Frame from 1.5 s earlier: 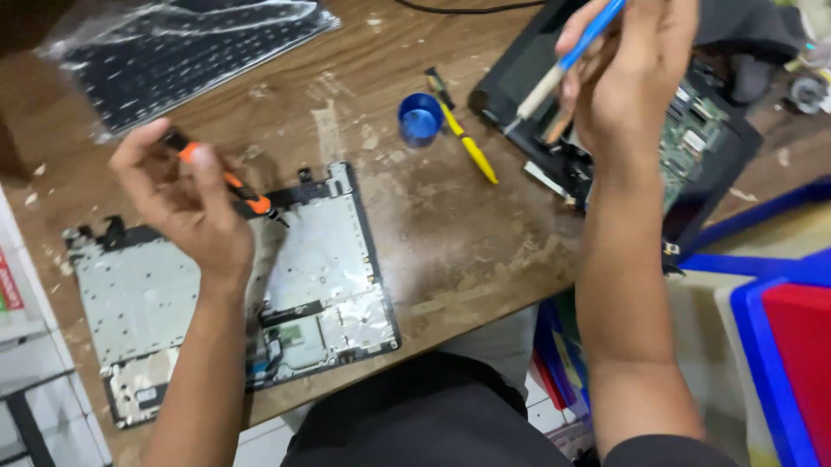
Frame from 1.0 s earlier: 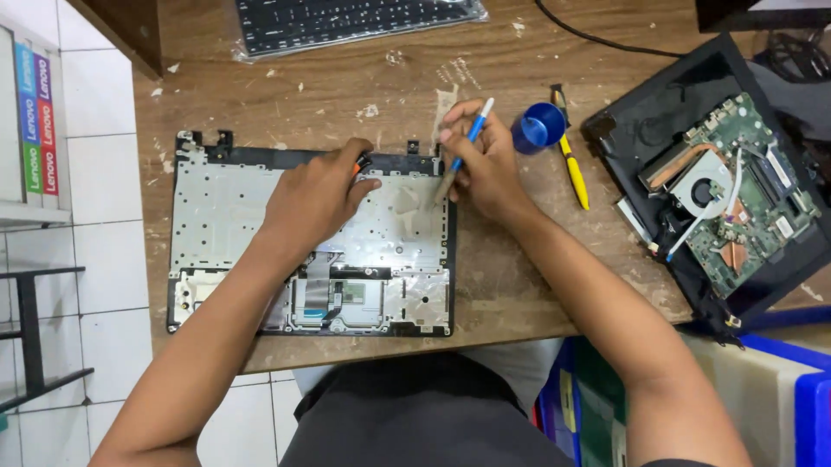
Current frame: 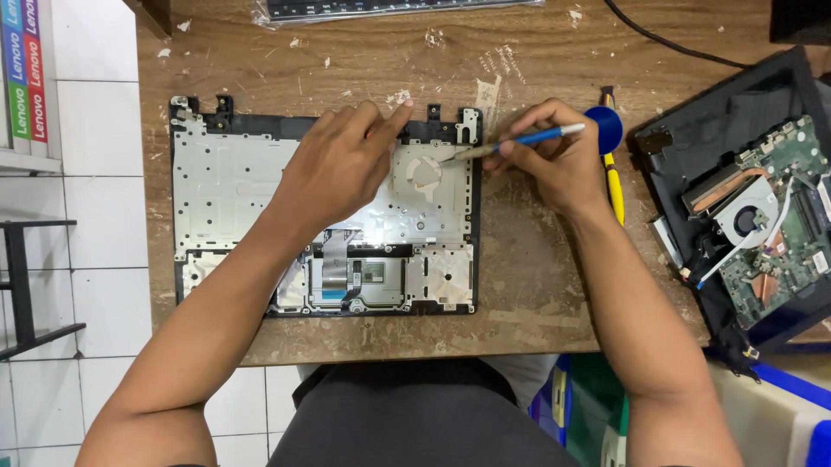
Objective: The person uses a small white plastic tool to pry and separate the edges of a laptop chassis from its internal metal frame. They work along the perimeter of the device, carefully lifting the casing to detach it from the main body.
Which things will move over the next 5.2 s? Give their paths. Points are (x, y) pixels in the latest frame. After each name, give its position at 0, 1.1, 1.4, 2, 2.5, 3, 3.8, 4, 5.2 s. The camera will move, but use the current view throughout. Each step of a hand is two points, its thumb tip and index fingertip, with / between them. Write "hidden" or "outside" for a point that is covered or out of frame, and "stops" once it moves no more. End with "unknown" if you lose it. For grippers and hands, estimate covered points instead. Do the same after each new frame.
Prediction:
laptop top case with metal plate: (325, 215) (343, 222) (339, 226) (334, 222) (322, 198) (324, 193) (317, 188) (318, 188) (311, 193)
blue and white prying knife: (517, 143) (546, 221) (507, 251) (530, 205) (529, 204) (501, 194) (479, 185) (482, 188) (516, 212)
left hand: (383, 143)/(405, 117) (461, 169)/(467, 109) (454, 165)/(454, 117) (479, 181)/(461, 116) (473, 216)/(468, 140) (471, 241)/(457, 186) (456, 223)/(454, 183) (458, 222)/(455, 183) (442, 224)/(471, 191)
right hand: (502, 144)/(513, 134) (559, 230)/(522, 222) (520, 255)/(478, 238) (542, 215)/(504, 193) (532, 210)/(511, 205) (512, 203)/(494, 184) (518, 212)/(490, 208) (497, 201)/(483, 201) (500, 208)/(496, 198)

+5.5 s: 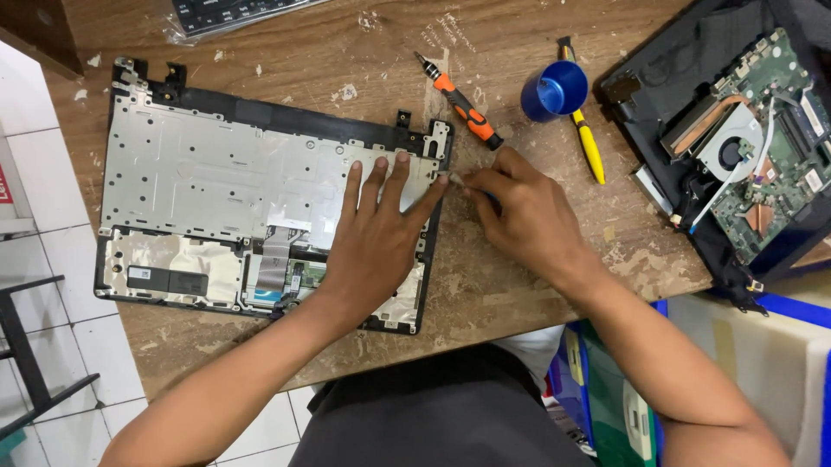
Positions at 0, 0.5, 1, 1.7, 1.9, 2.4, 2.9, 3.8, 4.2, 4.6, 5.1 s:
blue and white prying knife: (465, 185) (483, 194) (472, 191) (467, 188) (466, 190) (458, 188) (473, 206) stops
left hand: (416, 223)/(442, 181) (418, 223)/(442, 177) (421, 233)/(444, 176) (422, 232)/(443, 177) (422, 230)/(442, 177) (420, 230)/(443, 178) (420, 231)/(441, 178) (414, 219)/(414, 205) (415, 219)/(412, 202) (412, 212)/(405, 194) (406, 178)/(404, 177)

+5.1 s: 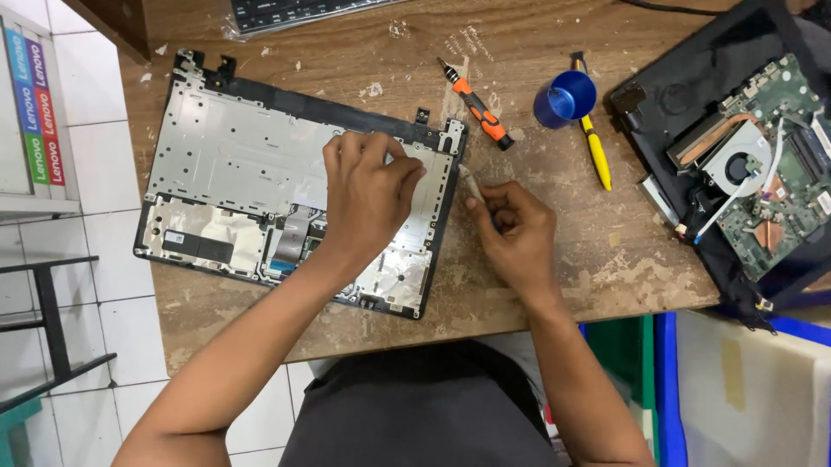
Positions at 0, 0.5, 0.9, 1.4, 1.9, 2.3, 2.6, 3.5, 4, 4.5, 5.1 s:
blue and white prying knife: (480, 200) (481, 201) (469, 200) (466, 185) (479, 193) (491, 201) (499, 205) (489, 195) (489, 182) (497, 185) (492, 199)
left hand: (419, 170)/(417, 169) (350, 73)/(338, 75) (100, 158)/(99, 172) (81, 309)/(14, 298) unknown
right hand: (473, 197)/(479, 193) (473, 202)/(479, 198) (465, 204)/(467, 201) (471, 194)/(453, 165) (486, 206)/(462, 155) (486, 204)/(465, 157) (490, 201)/(492, 172) (474, 188)/(457, 174) (476, 181)/(462, 167) (474, 180)/(466, 176) (473, 188)/(461, 181)

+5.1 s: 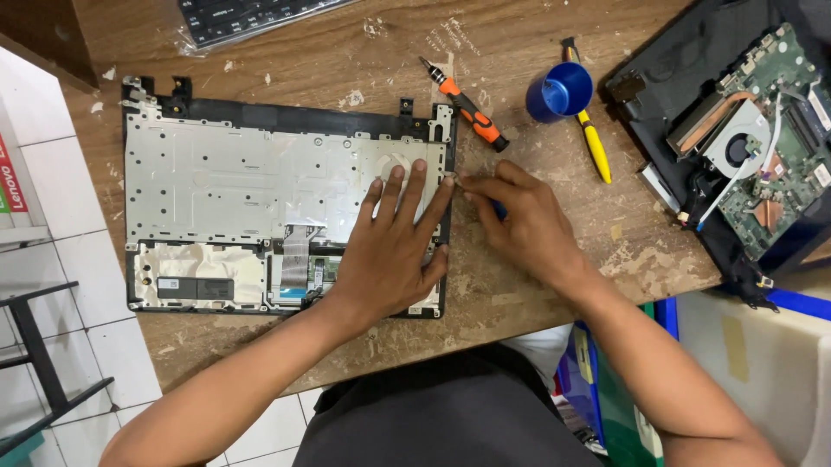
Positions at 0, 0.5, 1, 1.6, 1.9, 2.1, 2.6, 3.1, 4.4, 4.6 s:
blue and white prying knife: (492, 204) (474, 188) (462, 188) (487, 184) (472, 177) (462, 173) (462, 173) stops
left hand: (444, 248)/(450, 181) (444, 248)/(450, 180) (442, 248)/(448, 182) (443, 246)/(438, 179) (444, 246)/(430, 178) (445, 245)/(430, 179) (443, 246)/(430, 180) (441, 242)/(429, 178) (442, 243)/(429, 188) (441, 243)/(428, 185)
right hand: (472, 194)/(458, 187) (470, 190)/(457, 182) (467, 201)/(458, 188) (485, 190)/(471, 166) (498, 175)/(468, 166) (495, 171)/(467, 174) (497, 181)/(468, 184) (470, 182)/(457, 183) (469, 180)/(461, 186) (469, 181)/(466, 184)

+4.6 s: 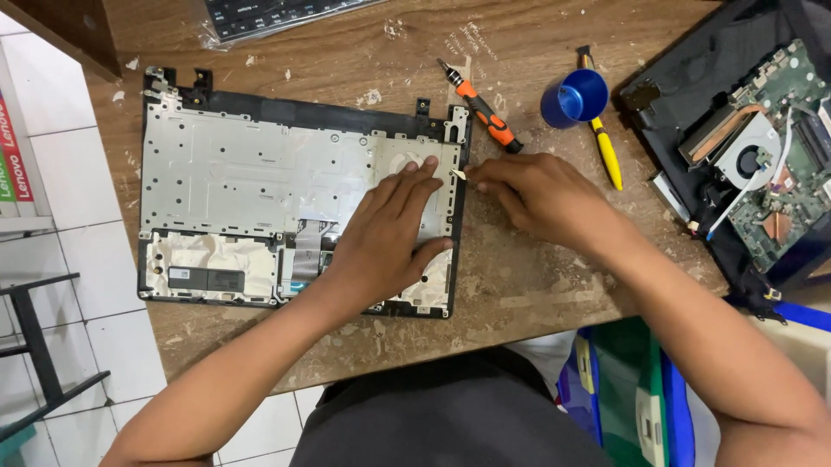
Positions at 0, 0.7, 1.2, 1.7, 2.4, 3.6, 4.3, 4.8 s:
blue and white prying knife: (470, 178) (473, 184) (458, 174) (459, 174) (487, 161) (536, 140) (470, 191) (466, 197)
left hand: (451, 242)/(439, 184) (450, 242)/(430, 170) (446, 240)/(425, 180) (444, 242)/(423, 186) (445, 241)/(424, 184) (448, 244)/(432, 203) (449, 242)/(440, 207) (452, 239)/(441, 206)
right hand: (481, 181)/(478, 184) (457, 180)/(452, 169) (453, 182)/(454, 164) (455, 179)/(455, 167) (469, 166)/(463, 154) (512, 147)/(535, 113) (490, 196)/(484, 198) (484, 204)/(476, 205)

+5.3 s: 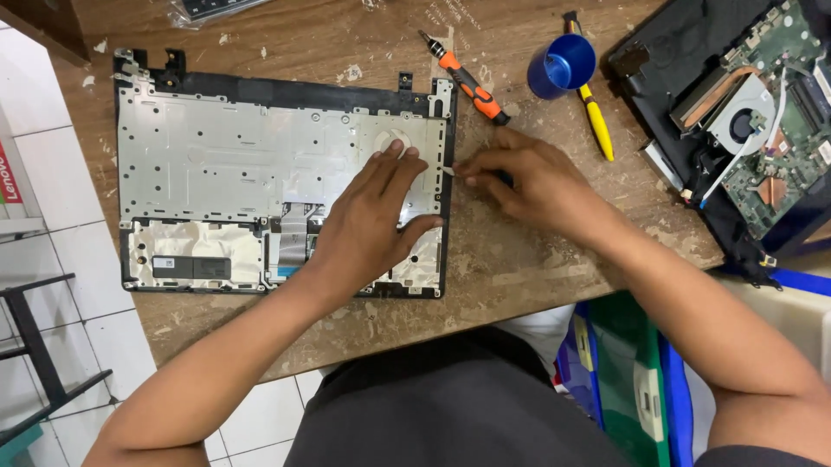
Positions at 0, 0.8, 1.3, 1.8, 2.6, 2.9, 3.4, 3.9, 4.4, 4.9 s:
blue and white prying knife: (465, 175) (467, 178) (459, 169) (513, 174) (463, 184) (480, 183) (486, 179) (455, 180) (465, 165) (464, 204)
left hand: (444, 218)/(427, 165) (441, 223)/(449, 183) (438, 215)/(448, 175) (442, 213)/(425, 171) (439, 214)/(425, 174) (437, 215)/(424, 176) (437, 217)/(422, 179) (439, 218)/(423, 179) (442, 220)/(421, 170) (424, 215)/(420, 183)
right hand: (468, 182)/(465, 181) (472, 183)/(474, 180) (470, 174)/(466, 180) (484, 164)/(487, 153) (471, 187)/(478, 188) (471, 187)/(477, 187) (476, 189)/(479, 186) (477, 177)/(481, 183) (475, 170)/(486, 171) (474, 204)/(479, 209)

